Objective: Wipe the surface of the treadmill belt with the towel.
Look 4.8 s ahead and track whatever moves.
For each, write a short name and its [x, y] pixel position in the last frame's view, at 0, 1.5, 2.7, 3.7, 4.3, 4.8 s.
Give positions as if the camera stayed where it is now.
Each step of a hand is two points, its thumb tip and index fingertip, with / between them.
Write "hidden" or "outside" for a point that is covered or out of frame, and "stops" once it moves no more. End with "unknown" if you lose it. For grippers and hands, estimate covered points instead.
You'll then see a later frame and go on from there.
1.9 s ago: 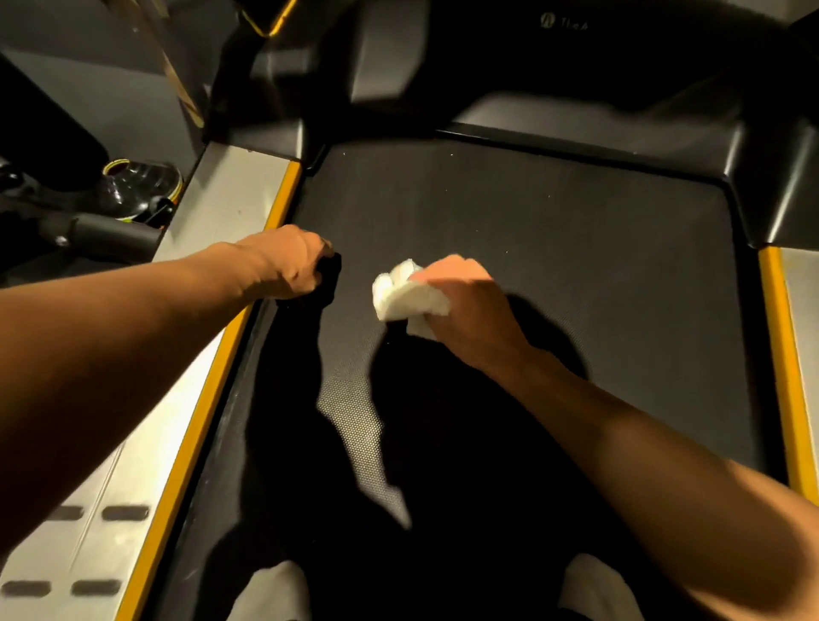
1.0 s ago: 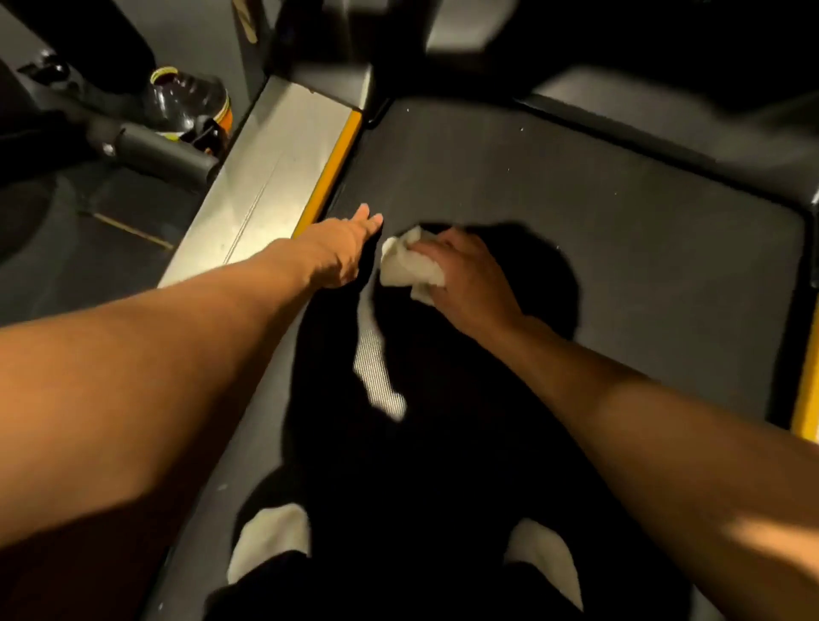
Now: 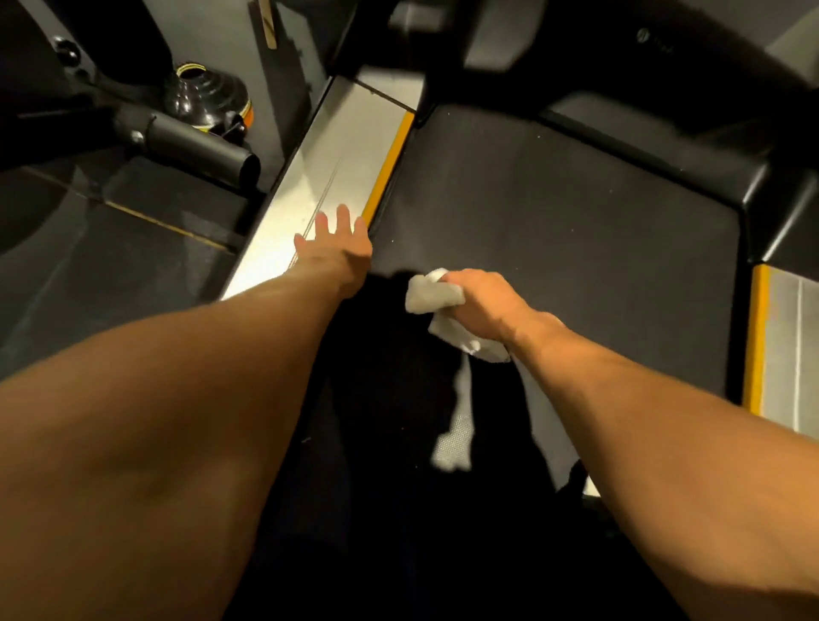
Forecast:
white towel: [442, 305] [401, 263] [449, 279] [455, 365] [511, 327] [508, 379]
left hand: [338, 263]/[355, 214] [339, 250]/[355, 208] [351, 334]/[343, 278] [368, 358]/[343, 293] [367, 355]/[343, 280] [427, 370]/[441, 312]
right hand: [435, 313]/[439, 314] [401, 276]/[398, 267] [472, 307]/[458, 277] [487, 371]/[462, 369] [537, 354]/[514, 325] [532, 395]/[505, 387]

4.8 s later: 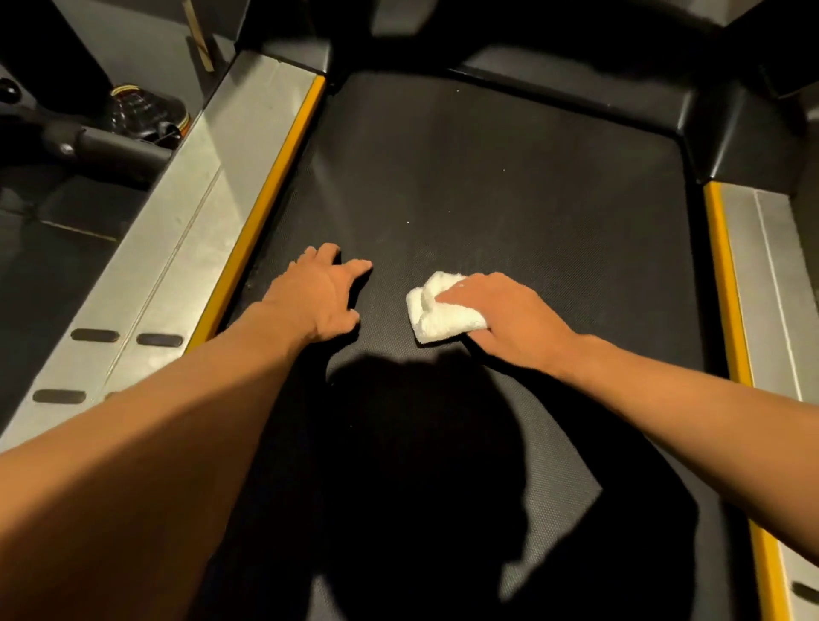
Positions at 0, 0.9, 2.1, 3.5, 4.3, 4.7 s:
white towel: [442, 310] [508, 263] [531, 271] [544, 341] [604, 321] [651, 324]
left hand: [356, 318]/[368, 257] [366, 346]/[367, 262] [383, 336]/[378, 271] [390, 327]/[386, 269] [425, 351]/[418, 288] [430, 365]/[423, 296]
right hand: [470, 322]/[441, 320] [531, 287]/[518, 285] [560, 296]/[543, 290] [576, 354]/[560, 361] [629, 343]/[601, 326] [672, 351]/[651, 323]

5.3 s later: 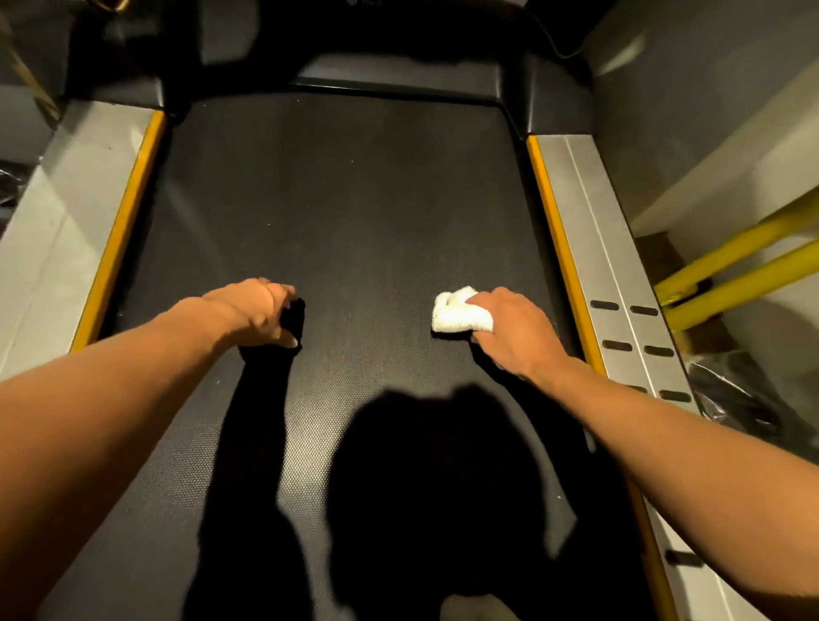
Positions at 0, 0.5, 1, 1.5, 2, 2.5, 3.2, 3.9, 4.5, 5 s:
white towel: [459, 312] [501, 279] [474, 304] [371, 364] [321, 307] [291, 340] [242, 345] [164, 426] [160, 391] [123, 451]
left hand: [296, 350]/[293, 300] [284, 376]/[297, 310] [280, 368]/[297, 311] [244, 362]/[269, 318] [208, 369]/[232, 322] [197, 370]/[217, 319] [177, 384]/[194, 336] [122, 405]/[148, 360] [65, 417]/[99, 356] [27, 431]/[75, 367]
right hand: [479, 329]/[469, 304] [513, 299]/[505, 273] [487, 332]/[484, 303] [398, 371]/[383, 371] [348, 332]/[319, 291] [313, 359]/[284, 337] [269, 367]/[248, 346] [190, 426]/[165, 418] [189, 407]/[142, 383] [148, 460]/[85, 448]

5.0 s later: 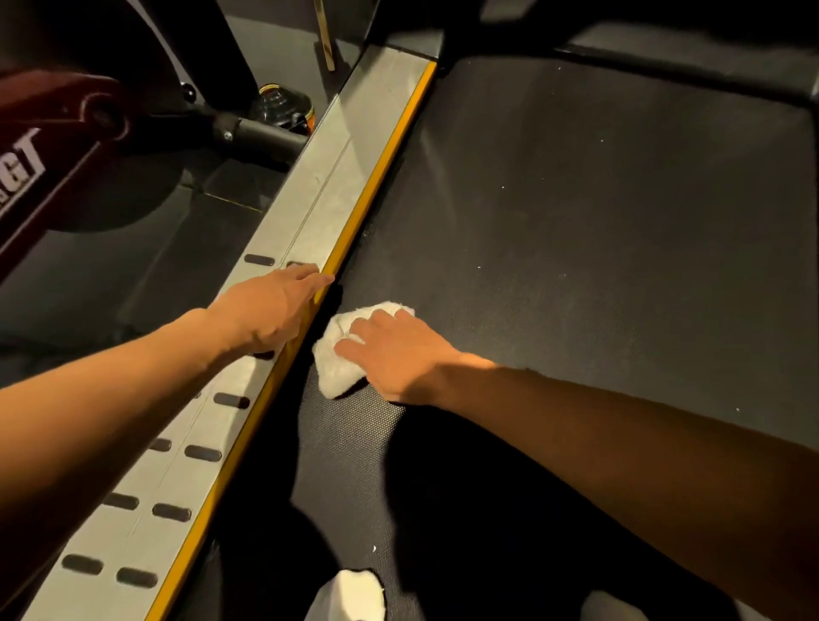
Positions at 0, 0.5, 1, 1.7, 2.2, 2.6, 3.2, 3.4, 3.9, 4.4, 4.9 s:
white towel: [354, 346] [373, 306] [393, 362] [475, 370] [539, 397] [589, 395] [684, 404] [735, 420] [804, 437] [721, 504] [713, 477]
left hand: [298, 304]/[334, 267] [299, 313]/[318, 282] [319, 326]/[318, 292] [407, 351]/[436, 314] [456, 347]/[482, 310] [513, 354]/[549, 323] [511, 418]/[559, 327] [509, 458]/[543, 358] [518, 480]/[530, 377] [520, 477]/[532, 377] [514, 481]/[531, 376]
right hand: [369, 361]/[331, 333] [395, 323]/[367, 301] [411, 370]/[388, 362] [490, 399]/[457, 381] [558, 413]/[546, 418] [615, 411]/[602, 411] [701, 440]/[675, 425] [748, 423]/[739, 405] outside/[813, 420] [744, 506]/[741, 485] [700, 505]/[710, 493]

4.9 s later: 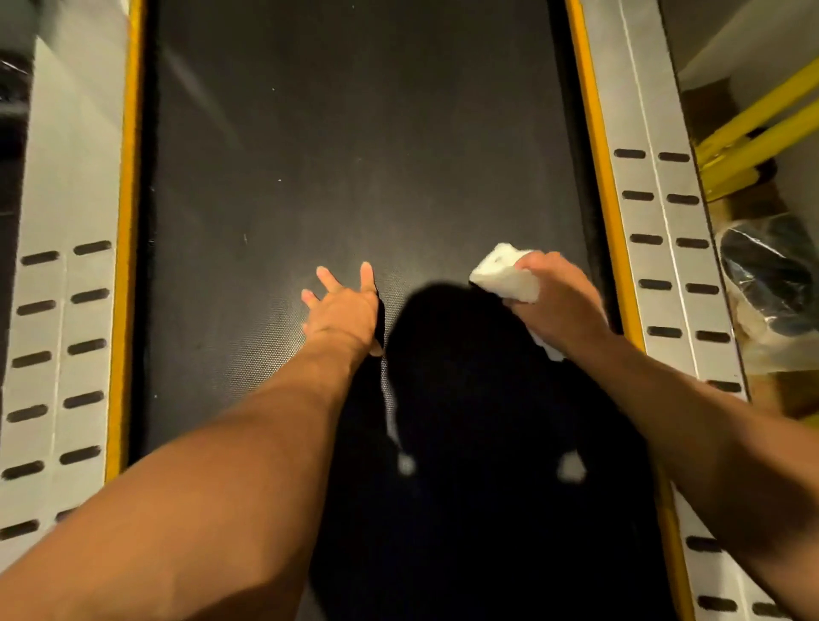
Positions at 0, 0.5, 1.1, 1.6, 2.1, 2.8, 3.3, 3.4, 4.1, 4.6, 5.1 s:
white towel: [507, 277] [418, 303] [353, 280] [289, 351] [248, 208] [241, 295] [194, 359] [194, 432] [181, 440] [234, 526] [248, 520]
left hand: [375, 349]/[361, 260] [378, 355]/[354, 270] [285, 356]/[249, 313] [265, 360]/[246, 309] [277, 359]/[236, 306] [126, 392]/[151, 374] [100, 442]/[104, 400] [95, 442]/[101, 396] [98, 448]/[94, 396] [125, 449]/[104, 412] [170, 470]/[181, 420]
right hand: [503, 301]/[510, 289] [440, 307]/[415, 290] [355, 295]/[347, 274] [285, 344]/[285, 355] [274, 223]/[251, 191] [262, 301]/[231, 282] [233, 367]/[193, 348] [231, 421]/[183, 429] [212, 439]/[168, 438] [267, 517]/[235, 577] [277, 515]/[245, 509]

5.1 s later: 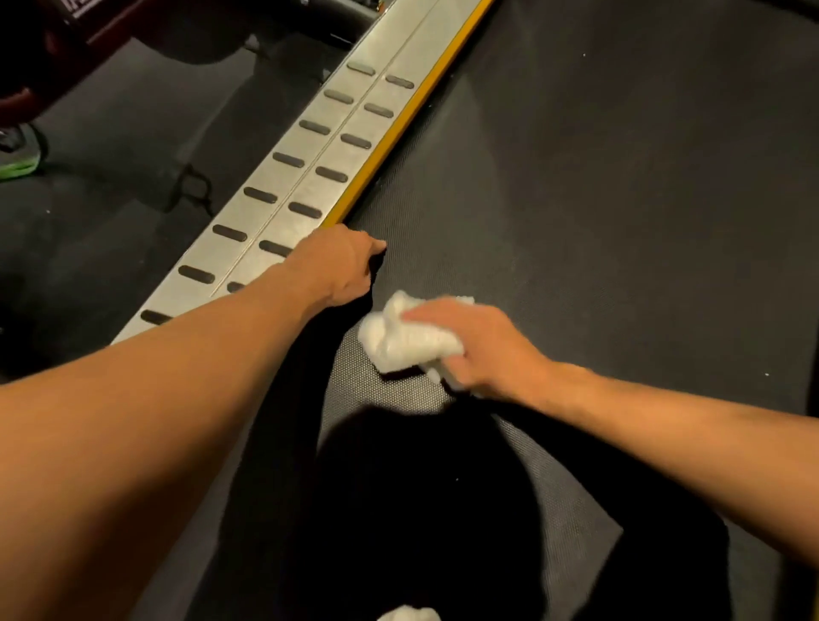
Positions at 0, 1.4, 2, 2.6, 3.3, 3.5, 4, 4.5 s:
white towel: [408, 338] [560, 308] [588, 401] [695, 343] [688, 408] [751, 367] [734, 461] [791, 481]
left hand: [361, 264]/[384, 238] [467, 311]/[445, 268] [523, 287]/[501, 267] [548, 306]/[526, 294] [568, 330]/[555, 294] [576, 347]/[559, 303] [575, 360]/[553, 312] [561, 352]/[555, 304]
right hand: [436, 349]/[409, 328] [587, 335]/[565, 303] [615, 433]/[578, 403] [715, 368]/[678, 345] [716, 426]/[689, 390] [768, 391]/[761, 354] [770, 482]/[729, 457] outside/[792, 456]

